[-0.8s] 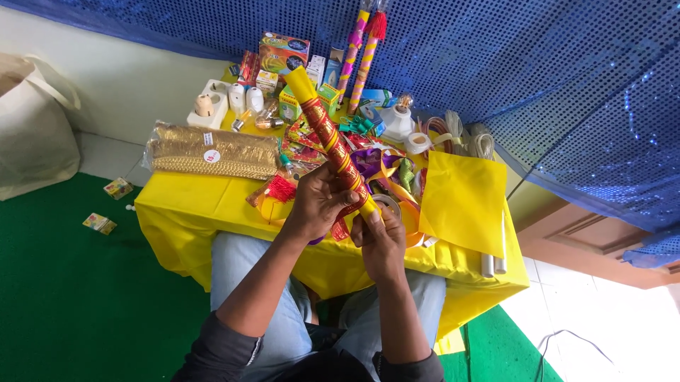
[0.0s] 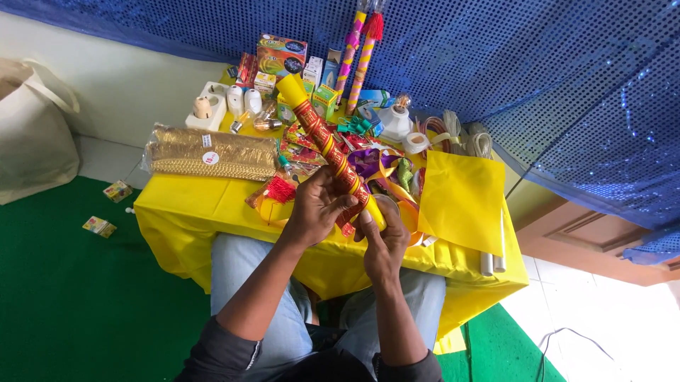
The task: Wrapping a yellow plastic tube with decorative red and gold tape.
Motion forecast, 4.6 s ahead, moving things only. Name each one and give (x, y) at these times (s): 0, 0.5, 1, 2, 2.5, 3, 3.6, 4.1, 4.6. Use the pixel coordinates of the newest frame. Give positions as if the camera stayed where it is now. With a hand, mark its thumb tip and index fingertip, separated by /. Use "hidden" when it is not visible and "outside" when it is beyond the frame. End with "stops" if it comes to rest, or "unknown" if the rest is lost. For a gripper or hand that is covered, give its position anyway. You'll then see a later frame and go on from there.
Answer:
yellow tube wrapped in red and gold tape: (331, 152) (330, 152) (320, 165) (321, 161) (333, 157) (326, 155) (324, 154) (319, 156) (320, 159)
left hand: (359, 201)/(352, 178) (358, 200)/(348, 177) (350, 195)/(350, 177) (359, 200)/(350, 182) (361, 204)/(353, 190) (356, 199)/(358, 179) (351, 195)/(344, 179) (351, 192)/(344, 176) (334, 185)/(331, 179)
right hand: (367, 211)/(365, 197) (367, 211)/(369, 191) (360, 210)/(365, 194) (353, 213)/(360, 194) (356, 211)/(365, 191) (352, 215)/(359, 195) (348, 216)/(355, 192) (349, 215)/(357, 190) (372, 204)/(365, 197)

